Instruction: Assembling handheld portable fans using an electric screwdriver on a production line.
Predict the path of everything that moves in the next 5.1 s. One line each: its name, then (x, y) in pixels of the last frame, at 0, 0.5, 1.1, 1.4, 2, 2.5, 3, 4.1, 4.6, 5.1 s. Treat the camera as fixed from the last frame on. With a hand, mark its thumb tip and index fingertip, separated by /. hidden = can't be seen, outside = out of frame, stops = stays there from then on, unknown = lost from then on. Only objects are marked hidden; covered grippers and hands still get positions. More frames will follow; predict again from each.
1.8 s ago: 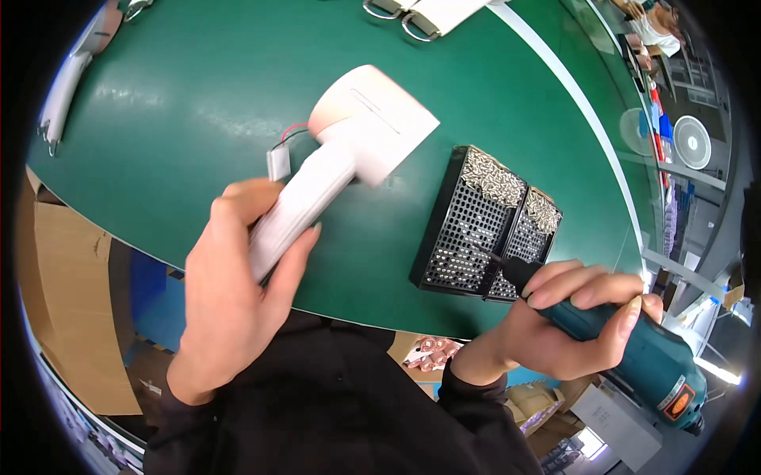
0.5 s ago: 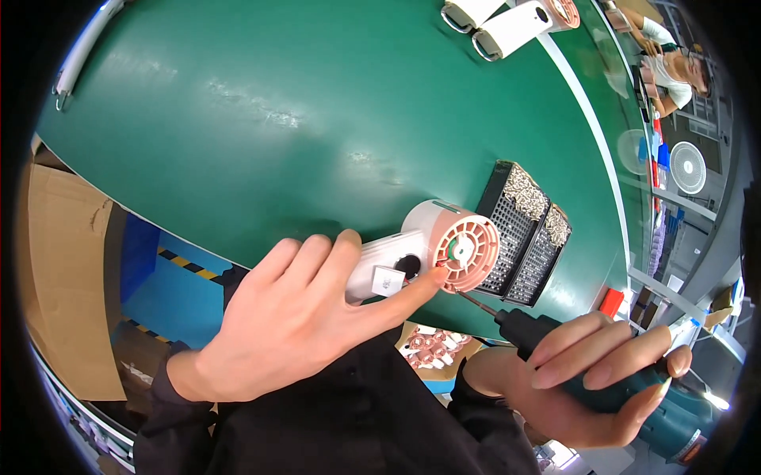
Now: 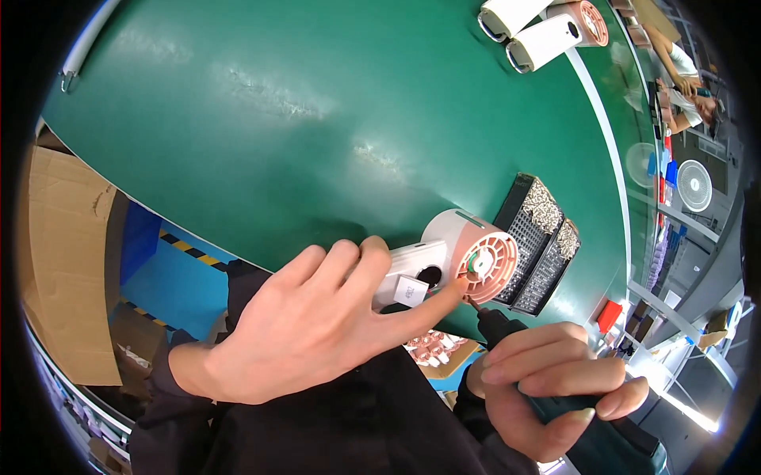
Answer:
white and pink handheld fan: (422, 268) (415, 264) (411, 263) (414, 291) (412, 291) (414, 291) (399, 249) (395, 250) (395, 253) (420, 260)
teal electric screwdriver: (571, 410) (614, 363) (604, 354) (609, 390) (587, 393) (586, 420) (622, 347) (620, 343) (622, 348) (623, 400)
left hand: (367, 303)/(446, 282) (353, 295)/(433, 272) (354, 295)/(425, 273) (357, 318)/(429, 297) (371, 320)/(435, 298) (365, 320)/(435, 299) (356, 288)/(424, 252) (357, 289)/(425, 254) (359, 287)/(428, 255) (365, 294)/(447, 270)
right hand: (579, 434)/(610, 396) (641, 375)/(660, 345) (625, 342)/(637, 324) (639, 420)/(656, 383) (619, 424)/(657, 370) (604, 462)/(645, 412) (638, 331)/(641, 318) (632, 321)/(627, 316) (629, 320)/(631, 317) (646, 406)/(666, 381)

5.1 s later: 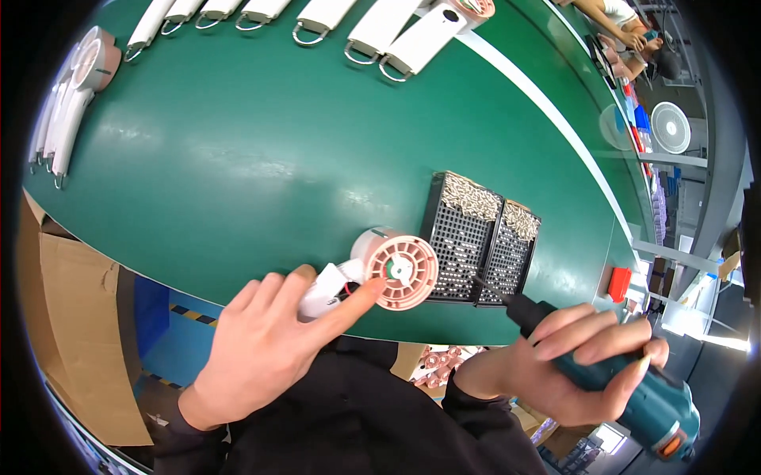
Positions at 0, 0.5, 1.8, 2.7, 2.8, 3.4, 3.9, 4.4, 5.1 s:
white and pink handheld fan: (347, 279) (329, 284) (333, 311) (504, 92) (493, 69) (496, 63) (483, 57) (492, 62) (492, 62)
teal electric screwdriver: (606, 374) (579, 364) (627, 389) (594, 222) (597, 219) (593, 225) (579, 221) (570, 219) (569, 214)
left hand: (311, 318)/(369, 282) (314, 321)/(372, 283) (319, 319)/(308, 265) (469, 118)/(519, 88) (476, 93)/(519, 65) (438, 128)/(469, 103) (455, 129)/(468, 98) (432, 121)/(434, 109) (426, 128)/(432, 111)
right hand: (641, 374)/(661, 337) (623, 359)/(648, 311) (619, 356)/(640, 331) (607, 206)/(599, 200) (605, 204)/(597, 199) (607, 210)/(597, 203) (606, 207)/(596, 203) (597, 206)/(585, 202) (595, 202)/(584, 201)

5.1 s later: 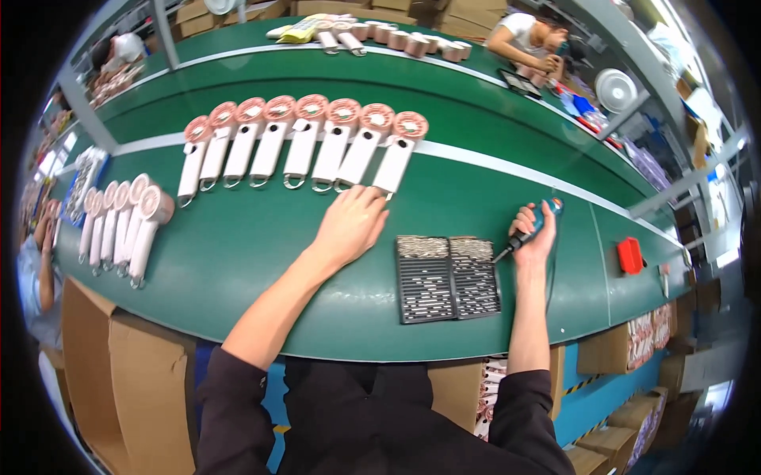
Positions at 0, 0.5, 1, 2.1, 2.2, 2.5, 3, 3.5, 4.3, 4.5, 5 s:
left hand: (385, 215)/(385, 203) (384, 214)/(382, 200) (388, 205)/(386, 200) (385, 199)/(373, 190) (385, 199)/(373, 189) (384, 202)/(376, 190) (386, 207)/(377, 199) (383, 209)/(377, 199) (382, 208)/(398, 184) (385, 212)/(397, 189) (393, 213)/(402, 189)

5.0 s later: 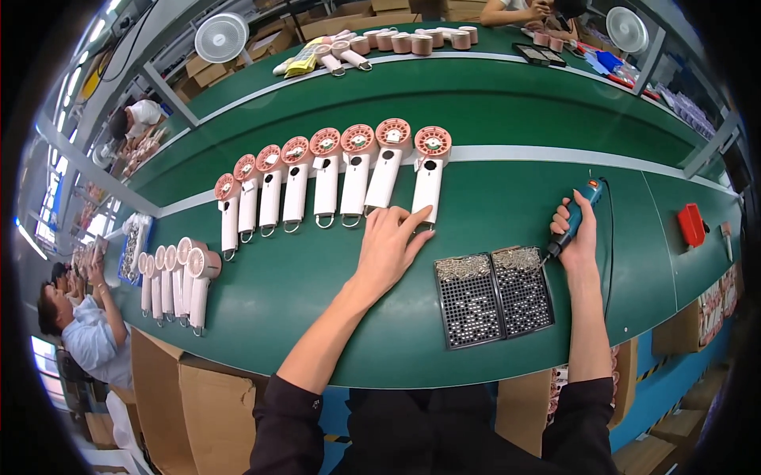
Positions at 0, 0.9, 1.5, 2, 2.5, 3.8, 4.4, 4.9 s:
teal electric screwdriver: (574, 217) (572, 219) (571, 219) (571, 217) hidden (578, 212) (584, 225) (520, 250)
white and pink handheld fan: (200, 289) (200, 289) (200, 289) (200, 289) (200, 289) (200, 289) (195, 285) (242, 317)
left hand: (426, 235)/(429, 209) (427, 237)/(432, 210) (428, 241)/(433, 208) (425, 234)/(429, 207) (425, 235)/(429, 204) (423, 237)/(415, 202) (202, 309)/(185, 299) (254, 340)/(251, 332)

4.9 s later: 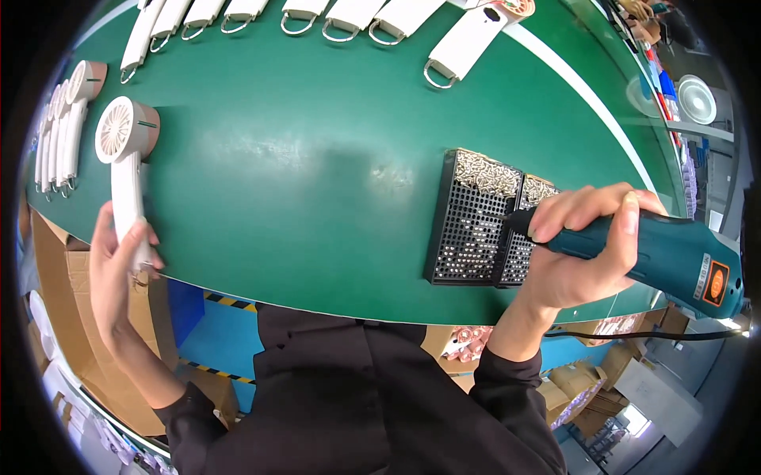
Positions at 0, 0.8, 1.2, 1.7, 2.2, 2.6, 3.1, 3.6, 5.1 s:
teal electric screwdriver: (630, 247) (621, 246) (617, 249) (602, 333) (546, 340) (532, 394) (594, 423) (619, 194) (601, 184)
white and pink handheld fan: (126, 178) (295, 170) (329, 156) (350, 153) (354, 152) (354, 164) (354, 151) (360, 159) (379, 163)
left hand: (138, 219)/(136, 201) (340, 238)/(329, 184) (374, 217)/(361, 167) (387, 222)/(374, 166) (391, 220)/(376, 167) (397, 226)/(382, 174) (393, 213)/(380, 163) (376, 219)/(375, 179) (278, 86)/(243, 105)
right hand: (632, 202)/(634, 184) (635, 209)/(626, 201) (624, 206)/(628, 197) (656, 357)/(666, 292) (593, 368)/(604, 290) (504, 389)/(548, 343) (602, 416)/(637, 377) (637, 177)/(630, 176) (617, 165)/(608, 166)

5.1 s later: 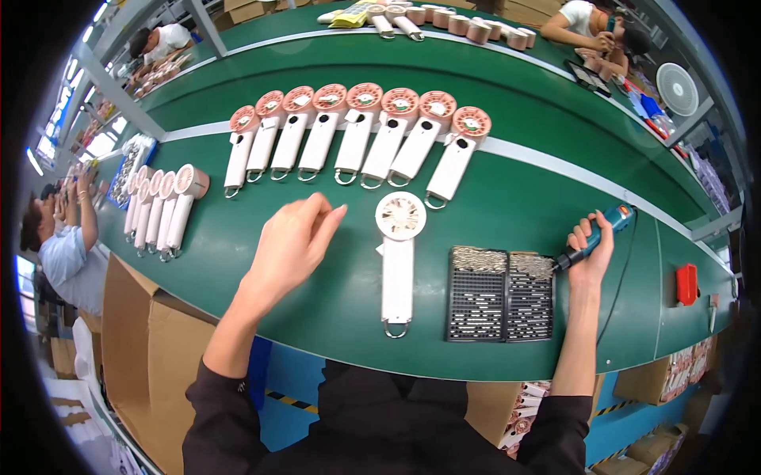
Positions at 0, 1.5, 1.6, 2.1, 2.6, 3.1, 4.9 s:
left hand: (340, 214)/(322, 224) (318, 128)/(314, 146) (323, 147)/(315, 170) (374, 201)/(353, 217) (366, 195)/(347, 207) (374, 193)/(353, 204) (373, 194)/(353, 205)

